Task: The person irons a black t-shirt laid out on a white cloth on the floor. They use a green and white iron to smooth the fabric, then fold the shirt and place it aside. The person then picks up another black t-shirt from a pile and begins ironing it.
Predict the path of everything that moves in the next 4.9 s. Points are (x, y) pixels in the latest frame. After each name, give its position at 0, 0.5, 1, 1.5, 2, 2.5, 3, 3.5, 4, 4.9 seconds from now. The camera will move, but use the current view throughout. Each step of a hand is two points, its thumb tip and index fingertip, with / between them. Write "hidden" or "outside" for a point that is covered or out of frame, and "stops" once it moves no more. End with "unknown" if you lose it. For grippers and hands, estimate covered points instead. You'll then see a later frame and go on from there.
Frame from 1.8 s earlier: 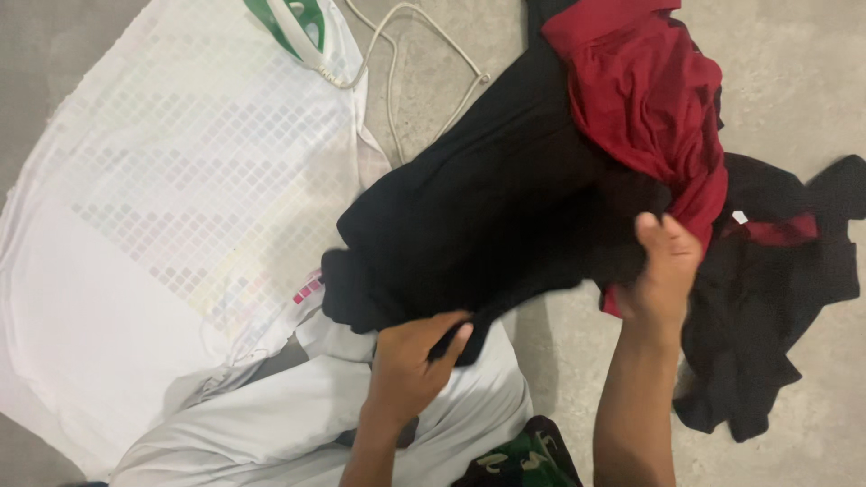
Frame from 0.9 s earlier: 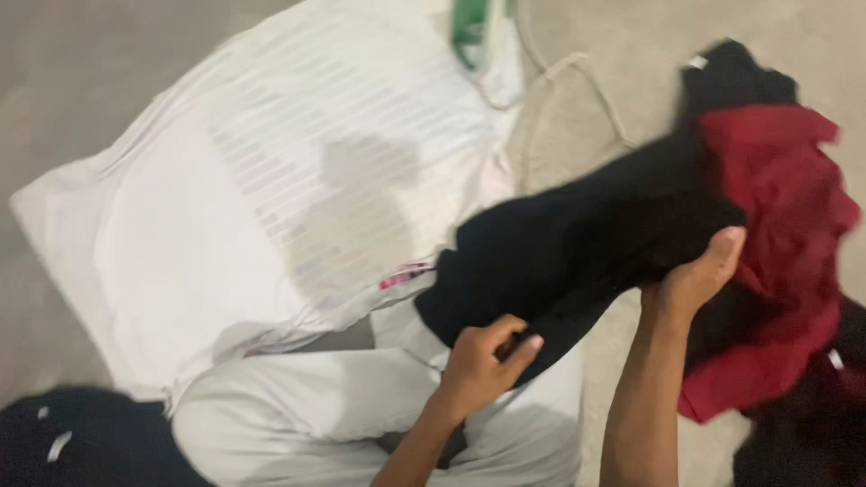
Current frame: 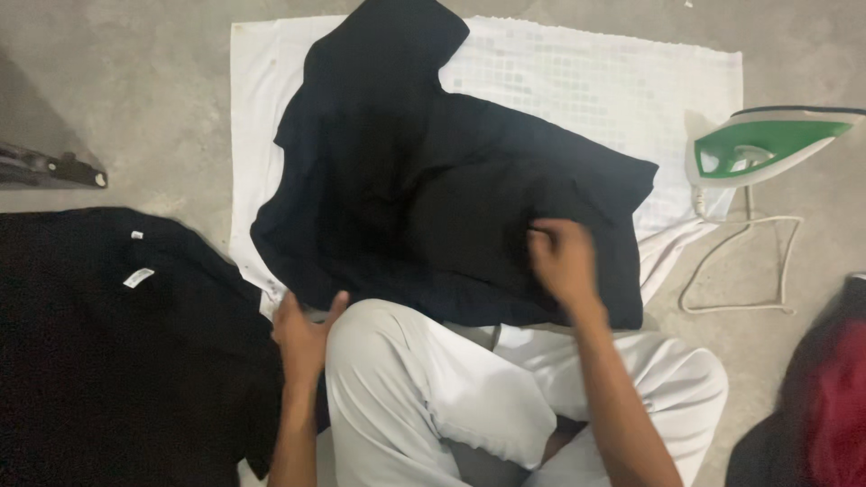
black t-shirt: (447, 203) (449, 207) (445, 225) (452, 221) (457, 230) (458, 252) (463, 214) (466, 214) (469, 185) (468, 192)
left hand: (341, 290)/(302, 287) (234, 255)/(234, 253) (274, 253)/(268, 242) (298, 142)/(277, 142) (295, 160)/(295, 154) (331, 111)/(321, 88) (350, 53)/(334, 19) (344, 85)/(339, 86) (329, 183)/(287, 161) (308, 224)/(297, 226)
right hand: (538, 232)/(539, 223) (657, 238)/(662, 234) (607, 242)/(621, 222) (613, 199)/(648, 186) (664, 207)/(679, 187) (616, 213)/(631, 188) (623, 197)/(650, 170) (660, 164)/(672, 164) (618, 239)/(644, 234) (654, 227)/(653, 224)

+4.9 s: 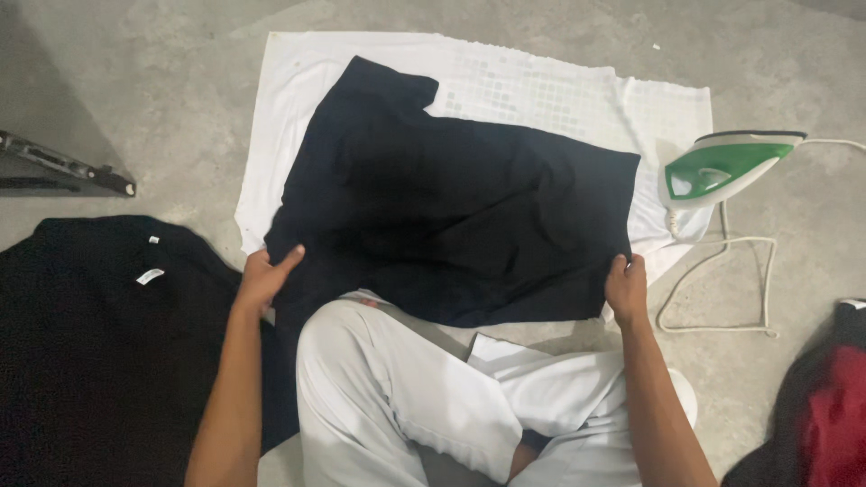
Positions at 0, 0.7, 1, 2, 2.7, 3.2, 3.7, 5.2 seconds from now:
black t-shirt: (447, 216) (438, 248) (442, 247) (442, 240) (436, 239) (432, 235) (425, 241) (425, 241)
green and white iron: (728, 166) (728, 166) (728, 166) (728, 166) (728, 166) (728, 166) (729, 168) (511, 186)
left hand: (298, 239)/(290, 243) (287, 251)/(261, 241) (385, 110)/(382, 90) (371, 91)/(349, 73) (355, 231)/(335, 193) (358, 230)/(336, 193) (367, 228)/(341, 191) (362, 225)/(333, 188)
right hand: (627, 254)/(628, 252) (601, 256)/(627, 243) (579, 236)/(607, 211) (567, 236)/(611, 206) (573, 271)/(610, 239) (576, 273)/(611, 243) (680, 198)/(716, 197) (489, 186)/(533, 193)

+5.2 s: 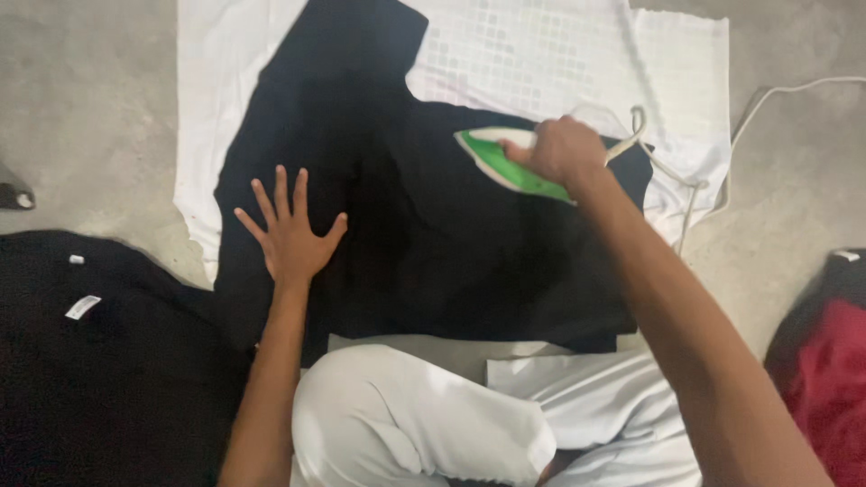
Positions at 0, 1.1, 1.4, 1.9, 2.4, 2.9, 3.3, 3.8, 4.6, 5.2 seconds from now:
green and white iron: (525, 162) (616, 178) (596, 210) (608, 193) (618, 182) (552, 195) (471, 195) (371, 170) (277, 149) (299, 144)
left hand: (345, 215)/(303, 171) (345, 218)/(306, 173) (342, 220)/(306, 174) (342, 217)/(305, 172) (342, 217)/(304, 172) (333, 216)/(297, 170) (285, 216)/(259, 176) (286, 215)/(250, 176) (271, 217)/(233, 185) (268, 219)/(223, 191)
right hand: (496, 161)/(542, 163) (590, 175)/(634, 182) (586, 212)/(618, 199) (598, 210)/(627, 196) (594, 190)/(627, 181) (537, 183)/(575, 182) (451, 183)/(495, 176) (353, 160)/(406, 155) (248, 142)/(304, 132) (275, 134)/(326, 126)

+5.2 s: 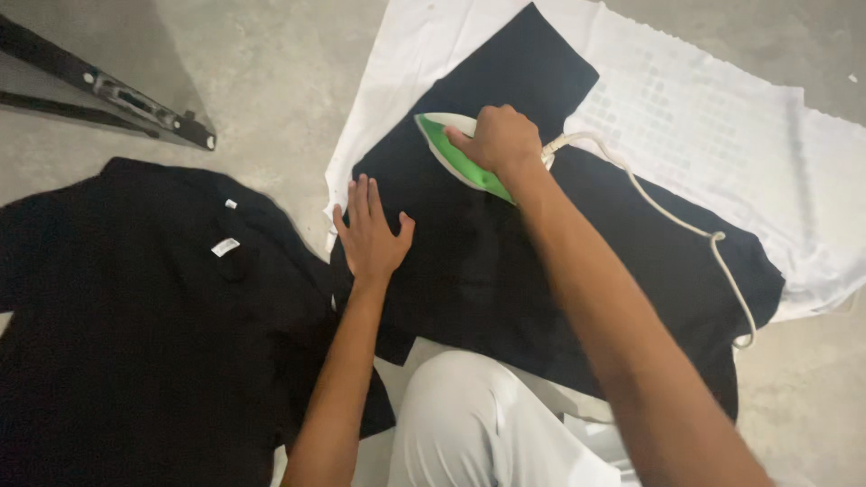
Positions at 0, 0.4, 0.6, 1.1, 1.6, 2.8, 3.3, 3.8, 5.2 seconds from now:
green and white iron: (470, 156) (596, 242) (596, 246) (488, 181) (718, 284) (649, 282) (620, 249) (531, 195) (534, 85)
left hand: (403, 213)/(374, 178) (405, 214)/(375, 179) (406, 213)/(377, 178) (406, 214)/(377, 178) (407, 213)/(378, 178) (408, 217)/(383, 180) (406, 216)/(385, 176) (401, 213)/(389, 189) (404, 211)/(395, 185)
right hand: (442, 141)/(483, 143) (583, 245)/(619, 239) (581, 251)/(619, 245) (466, 178)/(511, 177) (704, 270)/(746, 282) (644, 283)/(675, 282) (607, 248)/(640, 246) (509, 170)/(551, 185) (511, 48)/(553, 64)

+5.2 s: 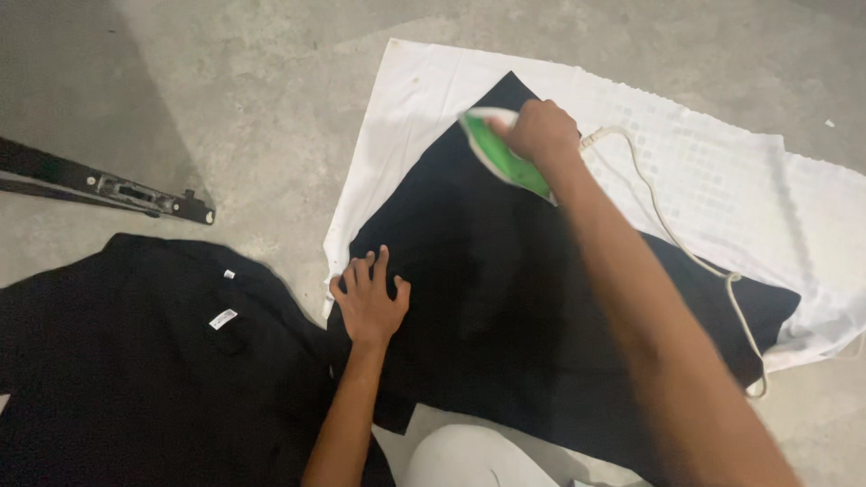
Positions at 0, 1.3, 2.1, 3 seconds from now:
green and white iron: (511, 152) (544, 122) (537, 154) (512, 150)
right hand: (487, 121)/(529, 131) (525, 80)/(563, 93) (511, 149)/(552, 142) (484, 134)/(524, 129)

